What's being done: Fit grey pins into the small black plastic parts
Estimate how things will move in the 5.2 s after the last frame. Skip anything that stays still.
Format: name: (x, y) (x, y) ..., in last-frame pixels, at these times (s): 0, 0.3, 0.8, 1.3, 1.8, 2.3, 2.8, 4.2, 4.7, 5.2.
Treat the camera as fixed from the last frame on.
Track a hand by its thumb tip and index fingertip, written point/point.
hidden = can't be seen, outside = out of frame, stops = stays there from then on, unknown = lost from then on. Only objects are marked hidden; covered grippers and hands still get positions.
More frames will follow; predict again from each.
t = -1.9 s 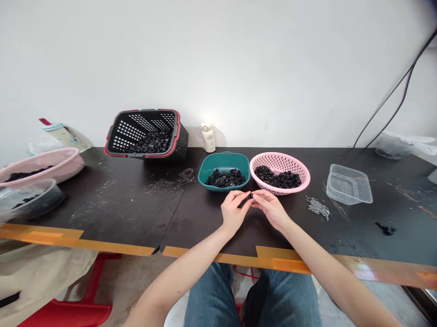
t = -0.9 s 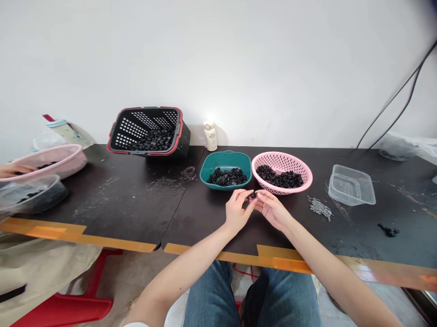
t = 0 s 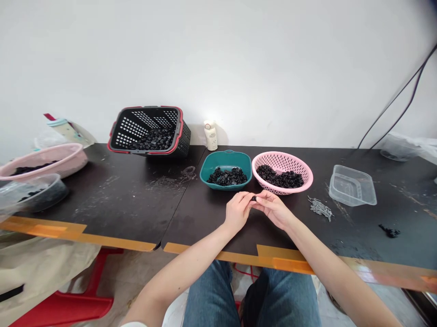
left hand: (253, 202)/(255, 195) (254, 203)/(257, 197) (253, 200)/(256, 193) (255, 203)/(255, 199) (230, 171)/(229, 164) (229, 174)/(225, 172) (243, 175)/(239, 172) (254, 199)/(252, 207) (258, 202)/(251, 218) (225, 212)/(226, 207)
right hand: (259, 199)/(260, 198) (258, 201)/(266, 200) (258, 198)/(261, 197) (258, 199)/(265, 201) (254, 197)/(254, 195) (250, 201)/(250, 200) (248, 198)/(249, 198) (253, 197)/(248, 194) (256, 214)/(254, 205) (247, 211)/(246, 202)

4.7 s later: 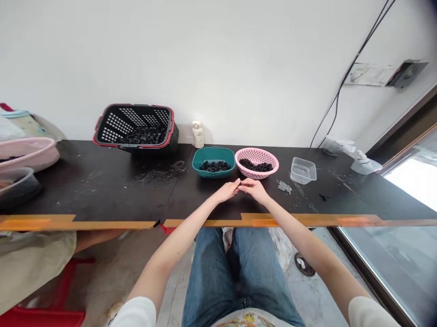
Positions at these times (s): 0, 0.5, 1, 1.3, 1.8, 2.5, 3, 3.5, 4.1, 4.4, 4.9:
grey metal pin: hidden hidden hidden hidden (277, 178) (236, 172) (234, 174) hidden hidden hidden hidden
small black plastic housing: hidden hidden hidden hidden hidden hidden hidden hidden (244, 158) (239, 167) (236, 174)
left hand: (240, 178)/(235, 192) (215, 189)/(215, 187) (217, 188)/(216, 191) (220, 190)/(215, 189) (221, 191)/(218, 191) (236, 176)/(232, 175) (237, 179)/(234, 178) (235, 173)/(235, 177) (234, 172)/(237, 175) (234, 175)/(231, 173) (236, 178)/(234, 175)
right hand: (239, 188)/(237, 183) (232, 191)/(231, 184) (293, 183)/(291, 181) (285, 179)/(283, 178) (277, 177)/(279, 179) (238, 172)/(237, 172) (236, 175)/(235, 175) (241, 171)/(237, 165) (244, 160)/(243, 160) (242, 167)/(238, 165) (239, 174)/(236, 172)

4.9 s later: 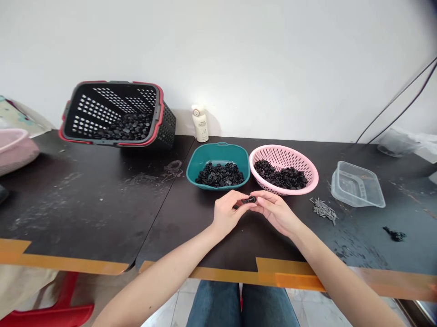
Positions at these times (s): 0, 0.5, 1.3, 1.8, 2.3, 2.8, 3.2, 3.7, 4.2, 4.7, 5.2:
left hand: (253, 205)/(249, 200) (253, 206)/(249, 199) (252, 205)/(248, 199) (254, 204)/(251, 193) (252, 207)/(254, 197) (254, 208)/(254, 200) (254, 208)/(254, 199) (253, 207)/(254, 198) (252, 208)/(256, 200) (259, 214)/(261, 196) (255, 210)/(257, 196)
right hand: (258, 200)/(254, 195) (257, 199)/(253, 193) (255, 200)/(256, 196) (259, 198)/(257, 191) (259, 200)/(255, 197) (258, 203)/(253, 197) (259, 202)/(257, 196) (259, 202)/(261, 202) (258, 205)/(267, 204) (256, 209)/(264, 206) (259, 204)/(255, 200)

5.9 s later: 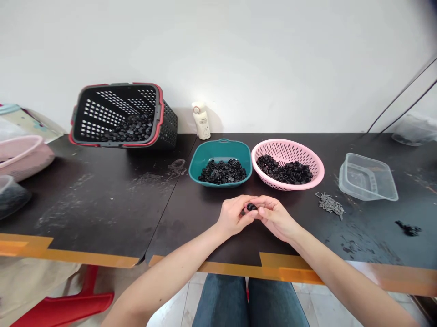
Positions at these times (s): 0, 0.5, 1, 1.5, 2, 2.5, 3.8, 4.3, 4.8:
left hand: (257, 213)/(259, 200) (259, 210)/(254, 200) (259, 210)/(254, 202) (259, 211)/(255, 202) (262, 215)/(257, 198) (257, 206)/(260, 194) (257, 208)/(254, 191) (258, 207)/(258, 198) (221, 171)/(219, 167)
right hand: (259, 209)/(254, 203) (259, 202)/(256, 199) (258, 204)/(258, 201) (259, 203)/(268, 204) (258, 207)/(269, 205) (262, 197)/(264, 199) (262, 202)/(262, 196) (258, 202)/(260, 198) (251, 206)/(247, 201)

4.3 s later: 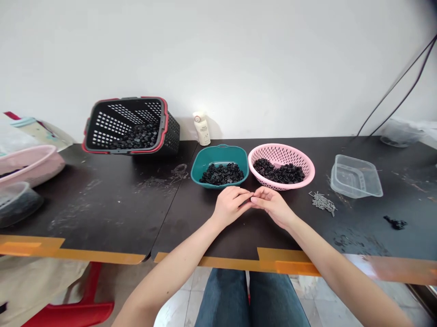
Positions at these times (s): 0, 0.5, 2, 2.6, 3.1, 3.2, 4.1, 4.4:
grey metal pin: hidden hidden hidden (311, 195) (261, 190) (260, 197) stops
left hand: (254, 203)/(254, 196) (221, 173)/(219, 170) (271, 203)/(267, 201) (246, 221)/(247, 220) (267, 207)/(259, 203) (265, 207)/(257, 204) (261, 206)/(253, 194) (257, 199)/(253, 197)
right hand: (254, 199)/(255, 196) (249, 205)/(244, 200) (318, 193)/(314, 191) (314, 192)/(311, 193) (265, 192)/(262, 189) (262, 197)/(259, 196) (260, 200)/(256, 200) (262, 199)/(259, 198)

